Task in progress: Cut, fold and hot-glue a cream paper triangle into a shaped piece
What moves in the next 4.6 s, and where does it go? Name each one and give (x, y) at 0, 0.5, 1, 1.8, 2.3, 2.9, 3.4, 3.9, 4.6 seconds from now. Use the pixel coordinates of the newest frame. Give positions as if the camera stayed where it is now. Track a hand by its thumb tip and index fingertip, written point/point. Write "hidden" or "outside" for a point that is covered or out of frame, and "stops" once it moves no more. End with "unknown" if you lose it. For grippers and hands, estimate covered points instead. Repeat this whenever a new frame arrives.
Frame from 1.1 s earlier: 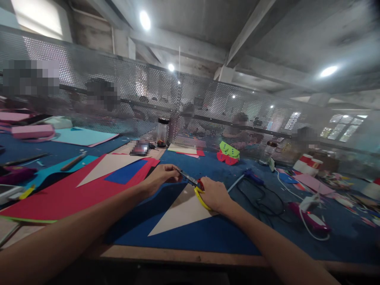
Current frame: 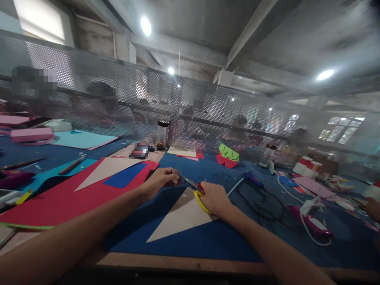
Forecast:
left hand: (182, 177)/(178, 179) (183, 173)/(178, 176) (183, 174)/(179, 176) (179, 181)/(180, 181) (179, 188)/(184, 189) (178, 188)/(181, 189) (181, 190)/(182, 192) stops

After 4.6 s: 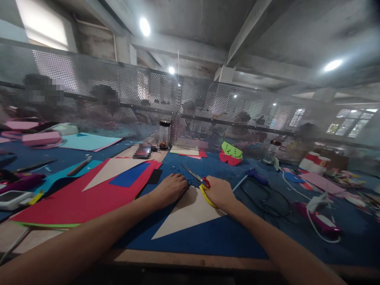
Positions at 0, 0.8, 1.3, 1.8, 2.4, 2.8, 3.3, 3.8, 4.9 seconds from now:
left hand: (187, 187)/(183, 191) (184, 175)/(181, 174) (184, 176)/(183, 173) (184, 176)/(183, 172) (184, 174)/(182, 171) (184, 171)/(184, 170) (184, 173)/(183, 172) stops

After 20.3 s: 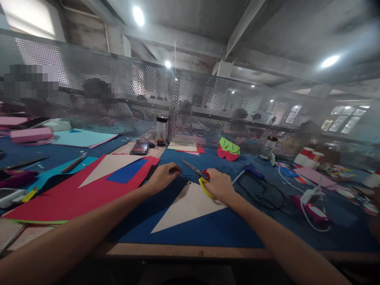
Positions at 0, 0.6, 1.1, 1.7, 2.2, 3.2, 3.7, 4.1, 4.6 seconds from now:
scissors with red and yellow handles: (202, 175) (195, 160) stops
left hand: (180, 174)/(181, 173) (185, 177)/(185, 171) (181, 177)/(183, 181) (181, 177)/(183, 180) (182, 177)/(183, 179) (185, 183)/(187, 185) (183, 181)/(187, 182) (183, 178)/(186, 180) (185, 180)/(187, 182)
right hand: (203, 179)/(207, 177) (194, 164)/(197, 160) (193, 160)/(195, 155) (206, 214)/(201, 198) (207, 216)/(200, 200) (201, 216)/(195, 196) (200, 212)/(195, 194) (200, 215)/(195, 197) (199, 210)/(195, 193)

